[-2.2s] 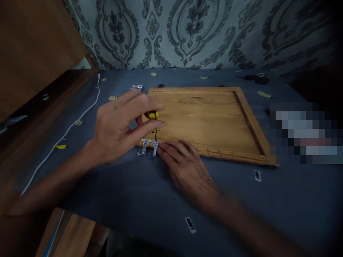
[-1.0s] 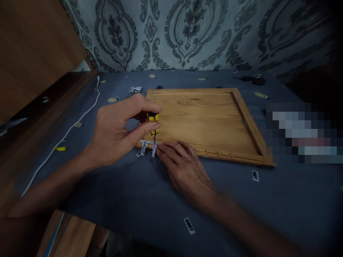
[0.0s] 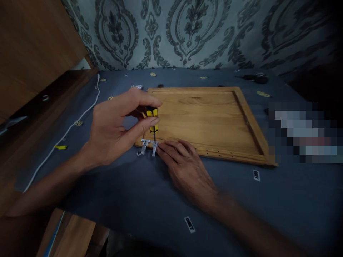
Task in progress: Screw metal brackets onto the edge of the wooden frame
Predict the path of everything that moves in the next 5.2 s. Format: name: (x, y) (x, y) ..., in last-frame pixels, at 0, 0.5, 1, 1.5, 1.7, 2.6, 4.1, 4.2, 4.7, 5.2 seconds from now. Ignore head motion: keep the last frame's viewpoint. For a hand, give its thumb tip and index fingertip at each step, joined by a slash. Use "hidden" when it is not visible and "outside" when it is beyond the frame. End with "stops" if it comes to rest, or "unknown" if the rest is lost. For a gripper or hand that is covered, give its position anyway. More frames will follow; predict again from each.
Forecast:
left hand: (158, 117)/(168, 110) (161, 119)/(168, 114) (161, 121)/(169, 113) (163, 122)/(168, 118) (161, 120)/(161, 109) (164, 123)/(166, 117) (160, 120)/(165, 113) (160, 124)/(167, 115) (164, 123)/(163, 120) (160, 123)/(172, 115)

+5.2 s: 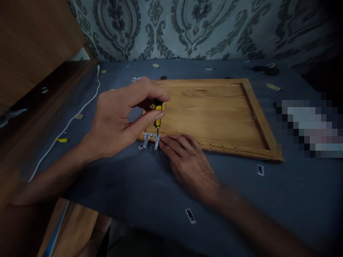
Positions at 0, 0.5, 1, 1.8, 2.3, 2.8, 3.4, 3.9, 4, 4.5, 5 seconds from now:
yellow and black screwdriver: (158, 118) (158, 119) (152, 111) (158, 118) (157, 117) (160, 118) (160, 118) (159, 119) (158, 118) (151, 107) (157, 115)
left hand: (164, 114)/(178, 105) (168, 112)/(171, 115) (156, 103)/(159, 95) (165, 111)/(173, 116) (161, 111)/(167, 109) (170, 115)/(175, 111) (168, 118)/(173, 108) (170, 117)/(177, 108) (165, 113)/(173, 104) (161, 103)/(169, 88) (165, 113)/(172, 103)

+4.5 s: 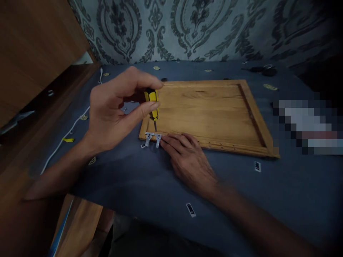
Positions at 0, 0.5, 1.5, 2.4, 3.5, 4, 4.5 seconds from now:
yellow and black screwdriver: (153, 108) (159, 115) (162, 120) (154, 111) (158, 116) stops
left hand: (162, 104)/(169, 91) (166, 113)/(172, 104) (168, 116)/(173, 112) (157, 109)/(164, 97) (164, 114)/(172, 105) (163, 114)/(174, 110) (161, 114)/(167, 108)

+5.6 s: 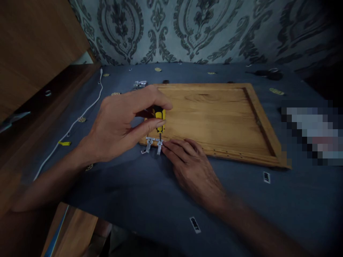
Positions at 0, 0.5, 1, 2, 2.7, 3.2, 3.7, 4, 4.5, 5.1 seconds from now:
left hand: (163, 120)/(169, 113) (173, 126)/(174, 115) (173, 120)/(178, 113) (171, 120)/(177, 116) (166, 114)/(170, 109) (168, 116)/(171, 112) (170, 119)/(167, 116) (167, 119)/(166, 116) (165, 118)/(166, 113) (166, 121)/(167, 117)

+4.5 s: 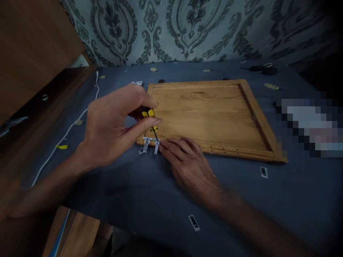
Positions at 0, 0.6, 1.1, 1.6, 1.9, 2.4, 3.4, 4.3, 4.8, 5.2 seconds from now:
yellow and black screwdriver: (152, 121) (153, 124) (155, 126) (157, 123) (159, 125) (154, 120) (153, 122) (122, 103) (127, 125) (127, 121)
left hand: (158, 117)/(157, 112) (159, 120)/(159, 117) (160, 122)/(162, 117) (163, 122)/(165, 113) (165, 125)/(171, 115) (160, 119)/(163, 106) (159, 120)/(161, 109) (132, 94)/(131, 86) (132, 115)/(131, 115) (159, 156)/(153, 135)

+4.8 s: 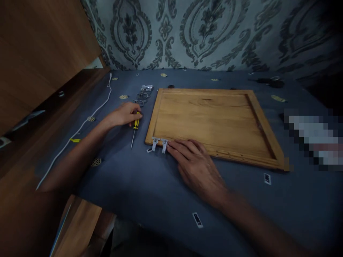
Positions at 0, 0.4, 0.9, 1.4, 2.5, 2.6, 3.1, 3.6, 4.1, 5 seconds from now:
small metal screw: hidden (132, 114) (132, 114) (132, 114) (132, 114) (132, 114) (132, 114) (132, 114) (129, 114) (125, 114)
left hand: (141, 116)/(140, 116) (168, 154)/(162, 136) (166, 155)/(160, 143) (165, 154)/(160, 145) (166, 156)/(161, 144) (166, 156)/(161, 144) (136, 121)/(137, 123) (124, 114)/(128, 112) (130, 115)/(131, 118) (123, 117)/(124, 117)
right hand: (180, 158)/(163, 149) (178, 157)/(163, 148) (178, 157)/(164, 148) (182, 157)/(165, 147) (188, 157)/(168, 135) (188, 157)/(168, 136) (187, 156)/(168, 140) (189, 155)/(168, 142) (187, 155)/(169, 143) (186, 156)/(167, 143)

